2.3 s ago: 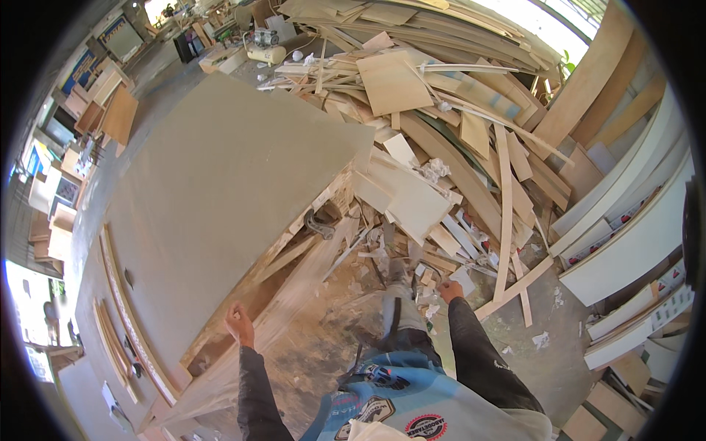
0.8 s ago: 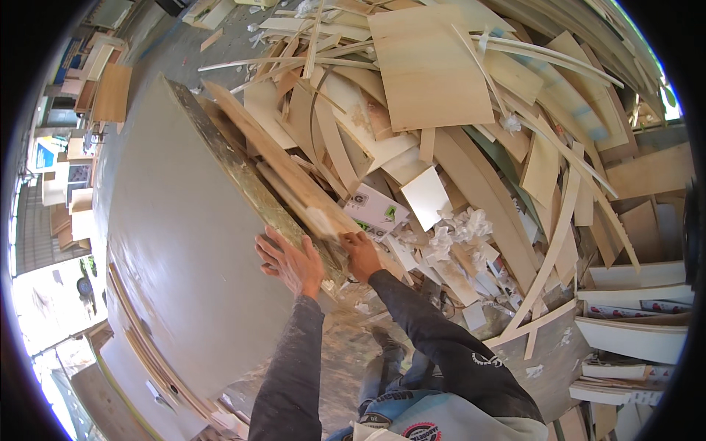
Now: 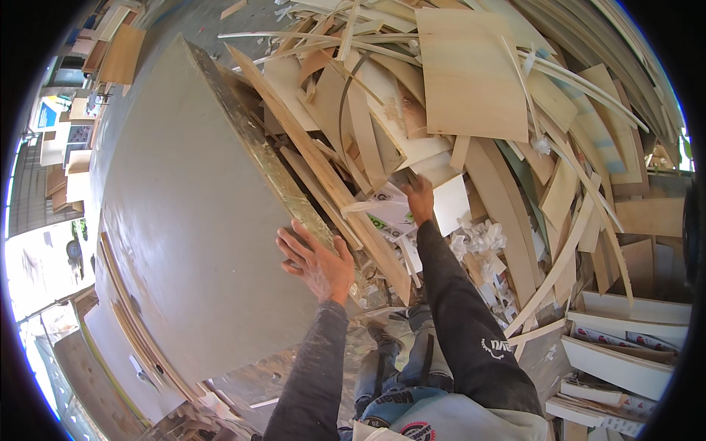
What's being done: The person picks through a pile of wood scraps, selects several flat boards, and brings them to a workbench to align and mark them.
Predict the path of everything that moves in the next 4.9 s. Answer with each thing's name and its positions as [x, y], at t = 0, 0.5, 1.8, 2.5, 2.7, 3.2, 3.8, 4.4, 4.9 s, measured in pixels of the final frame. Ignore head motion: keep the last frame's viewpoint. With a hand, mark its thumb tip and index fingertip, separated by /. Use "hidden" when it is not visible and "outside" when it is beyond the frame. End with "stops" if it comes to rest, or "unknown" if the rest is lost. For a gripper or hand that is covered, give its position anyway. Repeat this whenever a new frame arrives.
small white square panel: [451, 205] [451, 205] hidden [464, 207] [465, 209] [373, 164] [359, 125] stops
long brown plank: [504, 209] [504, 209] [504, 209] [504, 209] [504, 209] [504, 209] [502, 205] [552, 120] [493, 231]
small wood offcut: [404, 180] [358, 147] [348, 112] [348, 112] [348, 112] [348, 112] hidden hidden hidden
left hand: [335, 239]/[295, 223] [339, 241]/[295, 224] [335, 242]/[292, 222] [331, 242]/[289, 221] [331, 241]/[290, 219] [326, 238]/[285, 218] [319, 241]/[280, 218] [323, 240]/[284, 217] [324, 229]/[280, 211]
right hand: [402, 186]/[417, 175] [360, 171]/[367, 160] [461, 206]/[458, 200] [459, 224]/[482, 221] [465, 213]/[480, 218] [395, 220]/[395, 209] [511, 223]/[504, 221] [590, 148]/[583, 141] [490, 285]/[488, 288]

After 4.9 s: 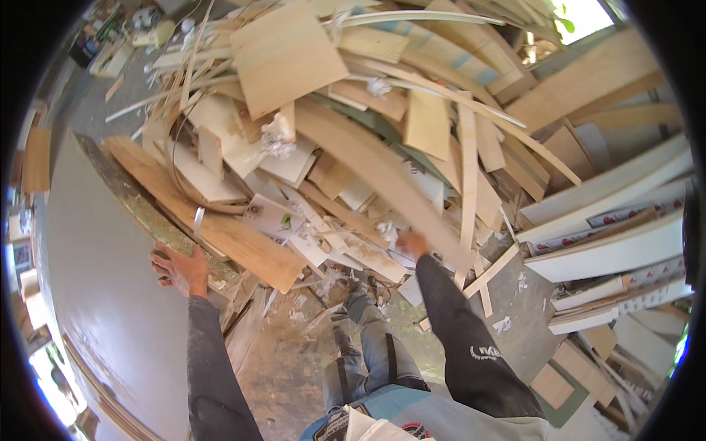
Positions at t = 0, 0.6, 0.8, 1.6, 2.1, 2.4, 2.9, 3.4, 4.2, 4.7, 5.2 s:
long plywood board: hidden [464, 173] [464, 173] [464, 173] [464, 173] [464, 173] [465, 185] [523, 226] [570, 342] [481, 418] outside
left hand: [195, 246]/[155, 242] [258, 288]/[232, 268] [290, 328]/[283, 318] [426, 345]/[421, 336] [454, 345]/[449, 339] [410, 347]/[407, 345] [393, 377]/[388, 378] [433, 344]/[426, 341] [529, 306]/[538, 305] [462, 409]/[470, 391] outside
right hand: [400, 242]/[401, 246] [427, 379]/[428, 379] [402, 393]/[401, 392] [446, 406]/[443, 406] [488, 363]/[486, 363] [487, 290]/[482, 294] [478, 217]/[476, 219] [526, 266]/[523, 262] [572, 373]/[577, 366] [514, 406]/[514, 403] outside

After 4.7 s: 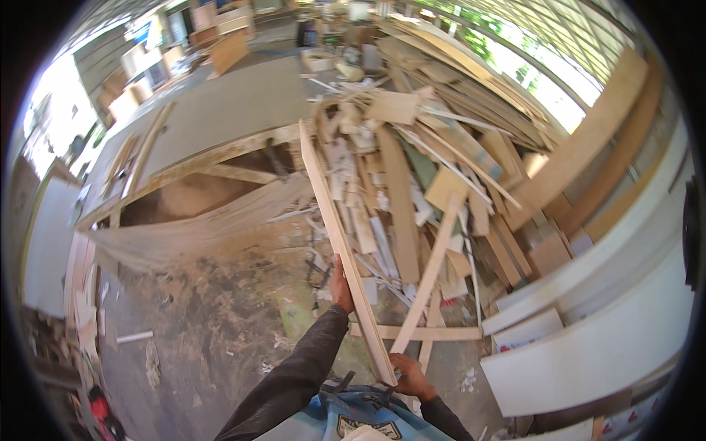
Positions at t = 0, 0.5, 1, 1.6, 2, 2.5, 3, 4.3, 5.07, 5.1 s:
long plywood board: [344, 251] [218, 190] [200, 152] [138, 185] [129, 192] [129, 183] [138, 174] [145, 161] stops
left hand: [335, 259]/[352, 269] [215, 255]/[190, 239] [192, 258]/[178, 233] [125, 262]/[129, 263] [114, 264]/[122, 262] [121, 269]/[125, 269] [134, 264]/[133, 269] [140, 247]/[140, 250] [142, 225]/[142, 229] [142, 224]/[142, 228]
right hand: [381, 378]/[383, 361] [252, 224]/[249, 223] [210, 173]/[204, 181] [161, 193]/[164, 201] [157, 211]/[159, 217] [161, 182]/[164, 182] [165, 177]/[168, 174] [171, 161]/[173, 160] stops

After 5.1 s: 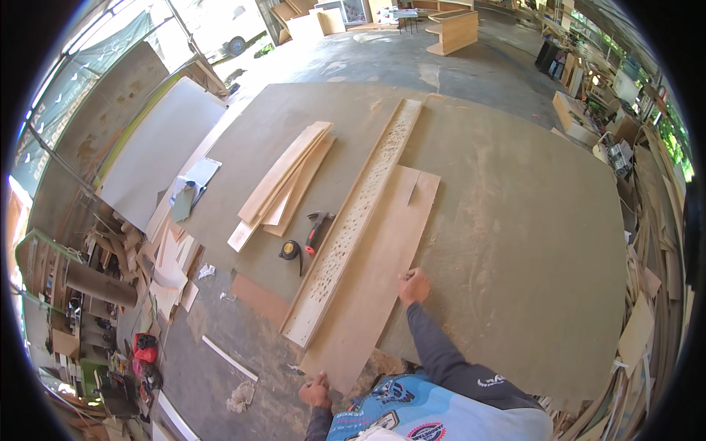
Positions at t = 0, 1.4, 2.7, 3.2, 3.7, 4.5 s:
long plywood board: [375, 276] [398, 236] [408, 192] [416, 191] [427, 167] [450, 145]
left hand: [322, 373]/[321, 381] [348, 325]/[345, 332] [368, 270]/[363, 276] [361, 273]/[367, 249] [376, 240]/[381, 218] [388, 214]/[392, 193]
right hand: [402, 271]/[410, 270] [399, 285]/[405, 287] [391, 282]/[403, 269] [400, 285]/[404, 274] [415, 251]/[419, 240] [441, 210]/[445, 200]

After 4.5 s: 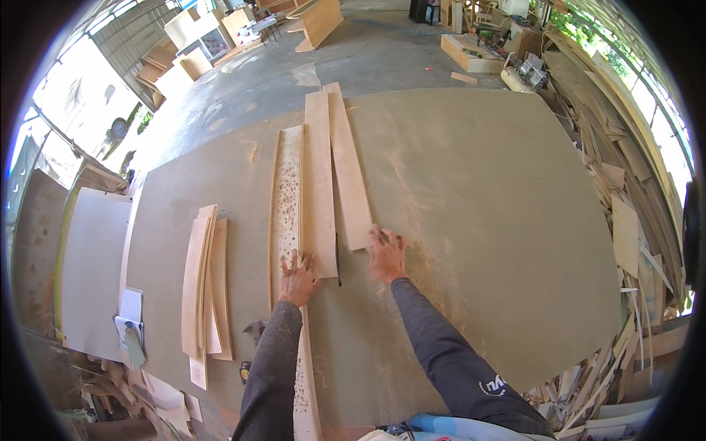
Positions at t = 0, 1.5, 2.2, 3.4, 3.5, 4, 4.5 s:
long plywood board: [350, 168] [352, 162] [408, 216] outside outside [602, 385] [622, 274]
narrow plywood strip: [319, 185] [302, 151] [200, 270] hidden hidden hidden hidden
left hand: [319, 280]/[311, 255] [301, 196]/[295, 196] [188, 319]/[187, 318] [535, 326]/[533, 317] [551, 341]/[551, 332] [580, 322]/[580, 313] [586, 317]/[586, 306]
right hand: [373, 249]/[372, 235] [374, 230]/[394, 215] [437, 327]/[463, 301] outside outside [572, 422]/[575, 426] [578, 395]/[581, 392]

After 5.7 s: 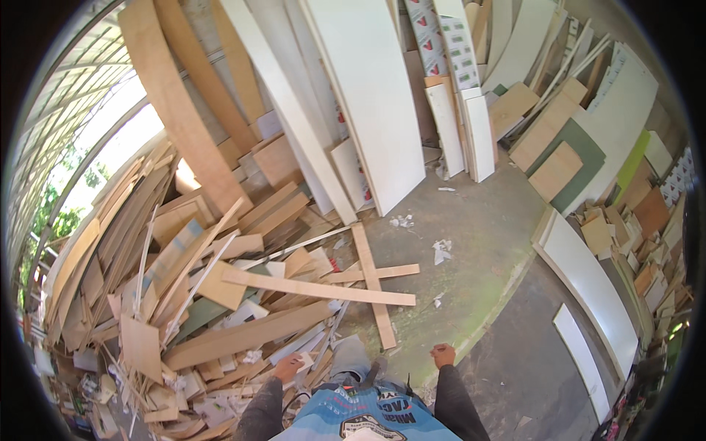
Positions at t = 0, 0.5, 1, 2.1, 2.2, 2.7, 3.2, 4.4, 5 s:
left hand: [297, 363]/[296, 361] [350, 301]/[344, 304] [380, 253]/[375, 256] [416, 154]/[415, 158] [418, 145]/[417, 148] [456, 130]/[455, 133] [494, 130]/[493, 132] [543, 123]/[539, 120] [542, 125]/[541, 122]
right hand: [430, 352]/[433, 349] [444, 327]/[444, 330] [460, 315]/[457, 317] [497, 202]/[496, 207] [494, 215]/[495, 220] [494, 208]/[492, 211] [510, 208]/[509, 210] [564, 159]/[568, 158] [563, 157]/[564, 154]

